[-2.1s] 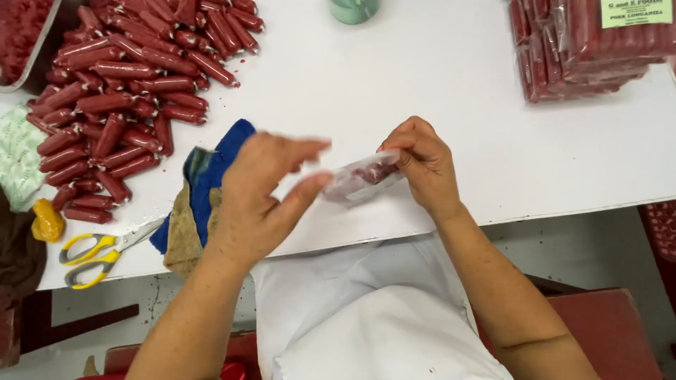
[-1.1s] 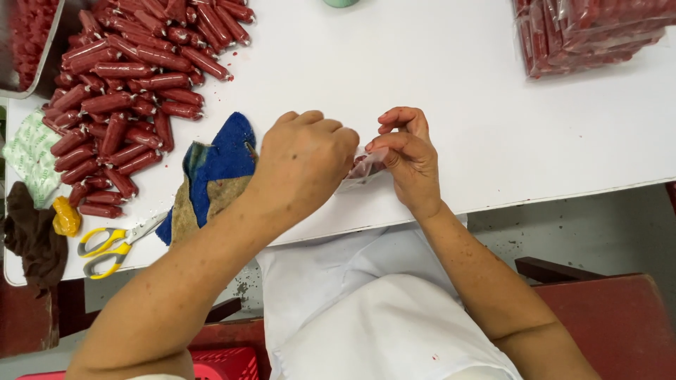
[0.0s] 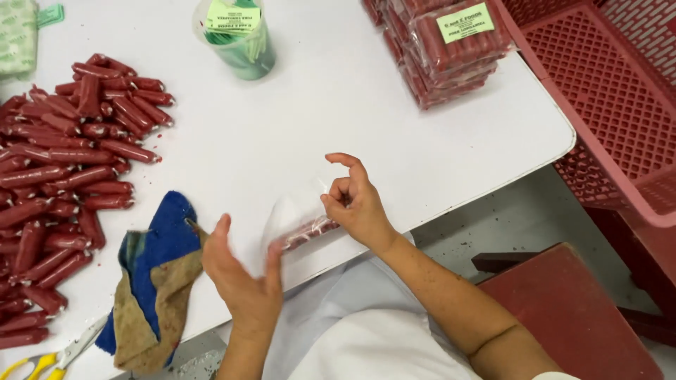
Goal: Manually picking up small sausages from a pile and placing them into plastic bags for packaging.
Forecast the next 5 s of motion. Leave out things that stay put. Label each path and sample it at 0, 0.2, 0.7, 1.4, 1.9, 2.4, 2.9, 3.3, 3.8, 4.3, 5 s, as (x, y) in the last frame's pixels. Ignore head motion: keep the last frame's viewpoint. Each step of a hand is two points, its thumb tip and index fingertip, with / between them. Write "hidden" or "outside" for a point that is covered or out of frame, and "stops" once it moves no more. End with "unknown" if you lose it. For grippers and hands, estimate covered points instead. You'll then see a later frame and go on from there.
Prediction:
labelled clear bag of sausages: (303, 227) (317, 226) (330, 222) hidden hidden hidden (455, 133) stops
clear plastic bag: hidden hidden hidden hidden hidden hidden (223, 251) (306, 206) (313, 200) (343, 185) (330, 188)
left hand: (276, 244)/(223, 222) (300, 245)/(305, 226) (319, 258)/(312, 230) (311, 239)/(311, 222) outside outside (120, 338)/(185, 246) (287, 227)/(286, 244) (191, 265)/(172, 241) (103, 73)/(74, 59) (190, 132)/(192, 116)
right hand: (325, 198)/(328, 161) (320, 199)/(327, 145) (352, 209)/(374, 144) (463, 134)/(452, 122) unknown

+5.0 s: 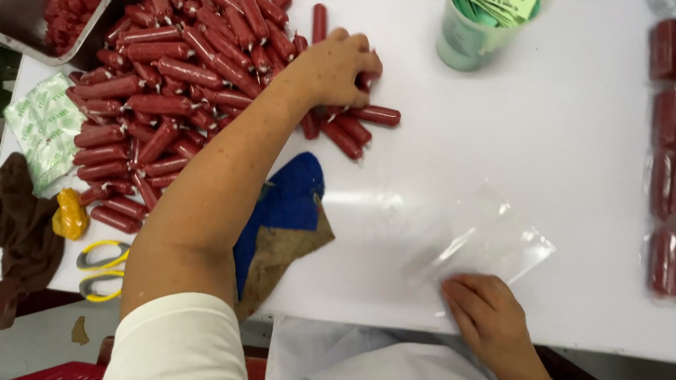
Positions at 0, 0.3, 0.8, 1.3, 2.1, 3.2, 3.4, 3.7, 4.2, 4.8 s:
clear plastic bag: (484, 245) (479, 248) (479, 245) (476, 241) (490, 258) (492, 253) (492, 254) (491, 251) (494, 252) (495, 259)
small red sausage: (375, 115) (367, 164) (404, 184) (391, 213) (391, 210) (413, 247) (404, 251) (404, 251) (404, 251) (409, 227)
small red sausage: (319, 23) (385, 30) (385, 30) (385, 30) (385, 197) (407, 240) (397, 245) (397, 245) (397, 245) hidden
small red sausage: hidden hidden hidden outside hidden (399, 225) (390, 232) (390, 232) (390, 232) hidden
small red sausage: hidden hidden (363, 124) (363, 124) (363, 124) (363, 124) (363, 124) (363, 124) (385, 152) hidden
small red sausage: (353, 128) (340, 179) (342, 191) stops
small red sausage: (341, 140) (330, 194) stops
left hand: (362, 100)/(371, 80) (356, 151)/(374, 132) (391, 203)/(392, 190) (387, 15)/outside (396, 227)/(389, 184) (399, 259)/(408, 240) (378, 235)/(377, 214) (342, 135)/(352, 127) (367, 172)/(400, 155) (397, 251)/(418, 241)
right hand: (453, 299)/(449, 284) (464, 296)/(446, 288) (461, 296)/(450, 290) (449, 305)/(444, 295) (513, 309)/(502, 297) (486, 305)/(476, 300) (487, 304)/(476, 300) (486, 306)/(477, 303) (495, 309)/(477, 298) (479, 321)/(472, 302)

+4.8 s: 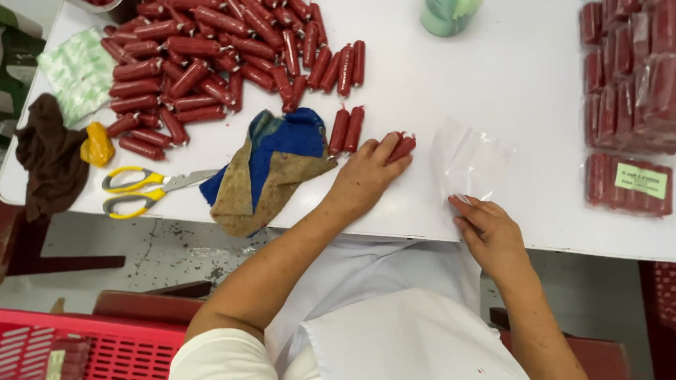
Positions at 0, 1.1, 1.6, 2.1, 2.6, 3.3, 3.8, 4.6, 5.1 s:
clear plastic bag: (470, 167) (423, 185) (428, 182) (405, 182) (404, 199) (396, 182) (389, 179) (380, 184) (381, 183)
small red sausage: (401, 150) (385, 225) hidden hidden hidden hidden hidden hidden hidden
small red sausage: (345, 70) (345, 70) (345, 70) (345, 70) (345, 70) (345, 70) (345, 70) (353, 64) (313, 206)
left hand: (391, 170)/(409, 157) (401, 235)/(399, 203) (406, 244)/(408, 174) (394, 214)/(404, 163) (412, 217)/(415, 200) (389, 198)/(389, 193) (379, 203)/(387, 196) (346, 85)/(349, 63) (294, 219)/(292, 201)
right hand: (458, 220)/(453, 205) (420, 245)/(397, 199) (405, 231)/(399, 189) (404, 236)/(396, 215) (439, 184)/(437, 186) (430, 190)/(420, 176) (419, 186)/(414, 175) (423, 184)/(424, 166) (422, 182)/(426, 162)

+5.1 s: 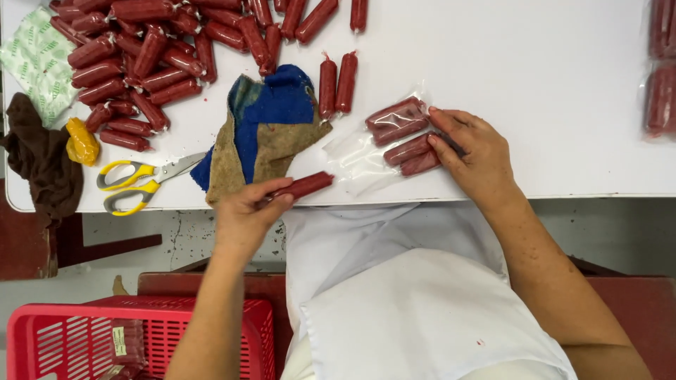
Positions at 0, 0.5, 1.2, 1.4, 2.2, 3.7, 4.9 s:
clear plastic bag: (382, 146) (416, 128) (421, 122) (411, 125) (415, 130) (445, 153) (458, 146)
small red sausage: (304, 187) (407, 133) (440, 110) (455, 118) (455, 118) (455, 118) (472, 129)
left hand: (291, 199)/(286, 179) (389, 164)/(391, 133) (398, 135)/(387, 133) (357, 152)/(353, 150) (347, 197)/(367, 175) (411, 207)/(406, 212) (457, 178)/(451, 150)
right hand: (431, 138)/(433, 112) (453, 108)/(455, 63) (460, 91)/(436, 57) (485, 90)/(466, 49) (376, 168)/(384, 124) (437, 159)/(421, 148) (468, 207)/(468, 203)

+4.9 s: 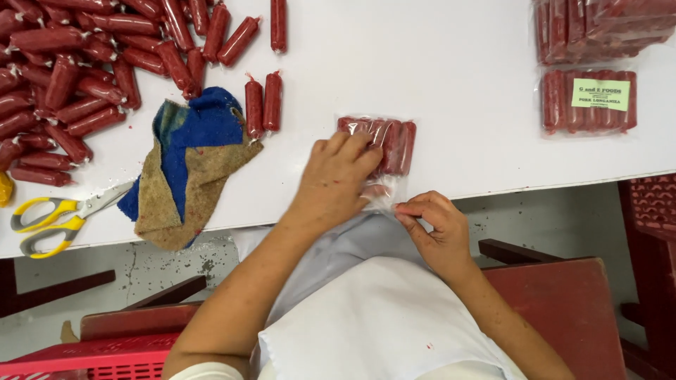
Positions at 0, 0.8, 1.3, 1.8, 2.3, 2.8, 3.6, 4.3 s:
clear plastic bag: (377, 158) (352, 159) (368, 136) (367, 135) (362, 134) (354, 131) (354, 131) (386, 135)
green paper label: hidden hidden hidden hidden outside outside (326, 26) (367, 130)
small red sausage: (377, 142) (369, 155) hidden hidden hidden (406, 138) stops
left hand: (385, 187)/(376, 162) (321, 174)/(293, 140) (368, 139)/(319, 88) (380, 124)/(337, 78) (235, 152)/(188, 100) (195, 176)/(172, 157) (293, 102)/(273, 71) (354, 139)/(349, 137)
right hand: (397, 214)/(396, 210) (359, 179)/(381, 114) (369, 184)/(388, 107) (370, 186)/(379, 105) (379, 157)/(381, 89) outside (330, 40)/(349, 32) (404, 189)/(416, 91)

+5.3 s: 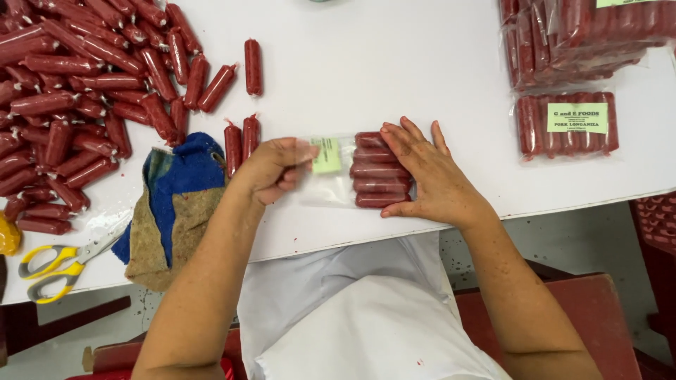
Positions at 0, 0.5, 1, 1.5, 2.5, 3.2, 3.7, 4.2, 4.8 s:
clear plastic bag: (359, 170) (368, 167) (357, 176) (352, 176) (413, 205) (571, 117) hidden hidden (428, 150)
green paper label: (326, 154) (370, 163) (372, 168) (346, 181) hidden (581, 104) hidden hidden hidden
left hand: (318, 160)/(318, 156) (361, 174)/(360, 165) (313, 196)/(313, 197) (331, 232)/(277, 133) (394, 217)/(405, 187) (579, 115)/(548, 138) (158, 185)/(152, 174) outside/(0, 178) (215, 262)/(261, 221)
right hand: (378, 221)/(380, 131) (379, 223)/(375, 137) (344, 130)/(340, 123) (404, 181)/(400, 175) (405, 219)/(444, 143) (579, 113)/(606, 85) unknown

